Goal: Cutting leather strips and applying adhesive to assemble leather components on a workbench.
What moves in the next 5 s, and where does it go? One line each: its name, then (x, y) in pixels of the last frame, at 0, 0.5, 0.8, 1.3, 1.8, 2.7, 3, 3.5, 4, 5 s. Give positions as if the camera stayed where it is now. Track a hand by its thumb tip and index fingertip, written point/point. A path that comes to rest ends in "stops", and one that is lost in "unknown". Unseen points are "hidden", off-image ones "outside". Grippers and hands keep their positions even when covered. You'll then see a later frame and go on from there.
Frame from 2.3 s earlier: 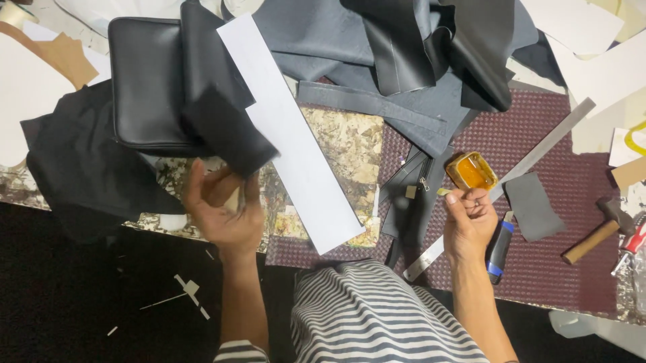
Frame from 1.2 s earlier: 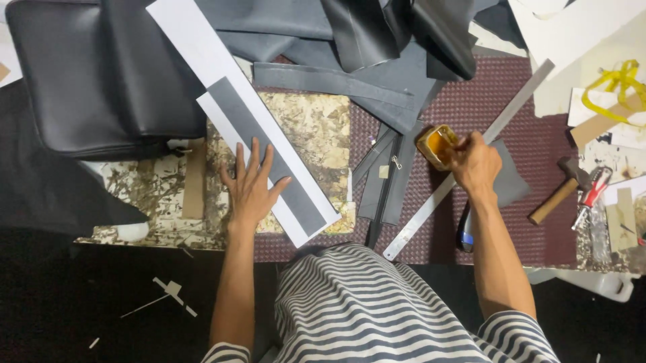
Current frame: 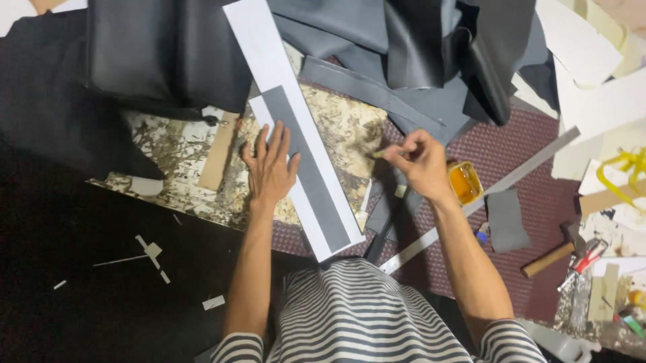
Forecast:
small glue applicator stick: (382, 154) (288, 89) (283, 92) (283, 92) (290, 102) (293, 109) (389, 131) (475, 189) (446, 209) (298, 123)
right hand: (383, 155)/(403, 150) (291, 94)/(291, 80) (287, 95)/(286, 81) (289, 96)/(287, 84) (292, 105)/(290, 93) (297, 114)/(297, 104) (384, 132)/(401, 130) (473, 194)/(489, 191) (446, 211)/(462, 203) (301, 127)/(301, 115)

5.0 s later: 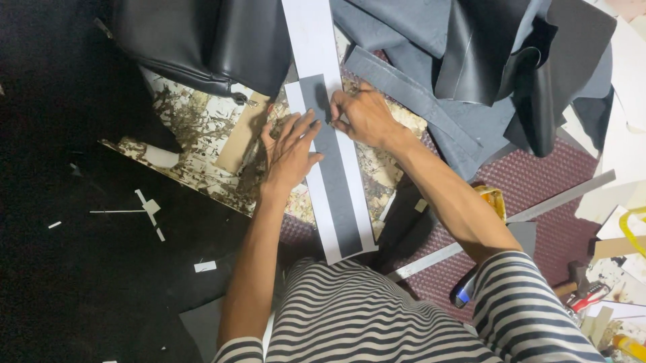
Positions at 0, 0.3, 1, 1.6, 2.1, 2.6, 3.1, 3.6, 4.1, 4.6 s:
small glue applicator stick: (332, 121) (327, 98) (323, 81) (331, 126) (486, 176) (496, 219) (391, 176) (335, 148) (334, 135) (332, 128)
left hand: (320, 157)/(317, 125) (320, 157)/(319, 126) (320, 158)/(319, 126) (320, 156)/(318, 125) (320, 157)/(318, 139) (335, 189)/(324, 153) (331, 189)/(320, 149) stops
right hand: (334, 125)/(337, 114) (332, 102)/(333, 92) (332, 77)/(330, 70) (334, 131)/(338, 122) (481, 179)/(501, 180) (496, 223)/(512, 221) (386, 184)/(403, 173) (345, 142)/(341, 141) (345, 128)/(341, 129) (337, 130)/(337, 119)

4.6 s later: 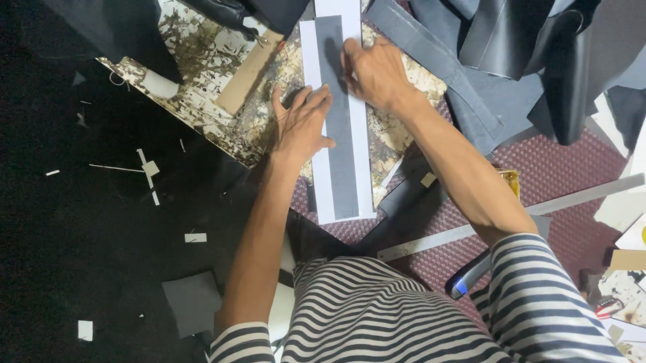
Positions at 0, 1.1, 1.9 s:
small glue applicator stick: (344, 79) (508, 218) (351, 119)
left hand: (333, 145)/(327, 97) (329, 143)/(328, 120) (340, 164)/(329, 122)
right hand: (350, 83)/(352, 68) (506, 224)/(527, 217) (359, 116)/(360, 106)

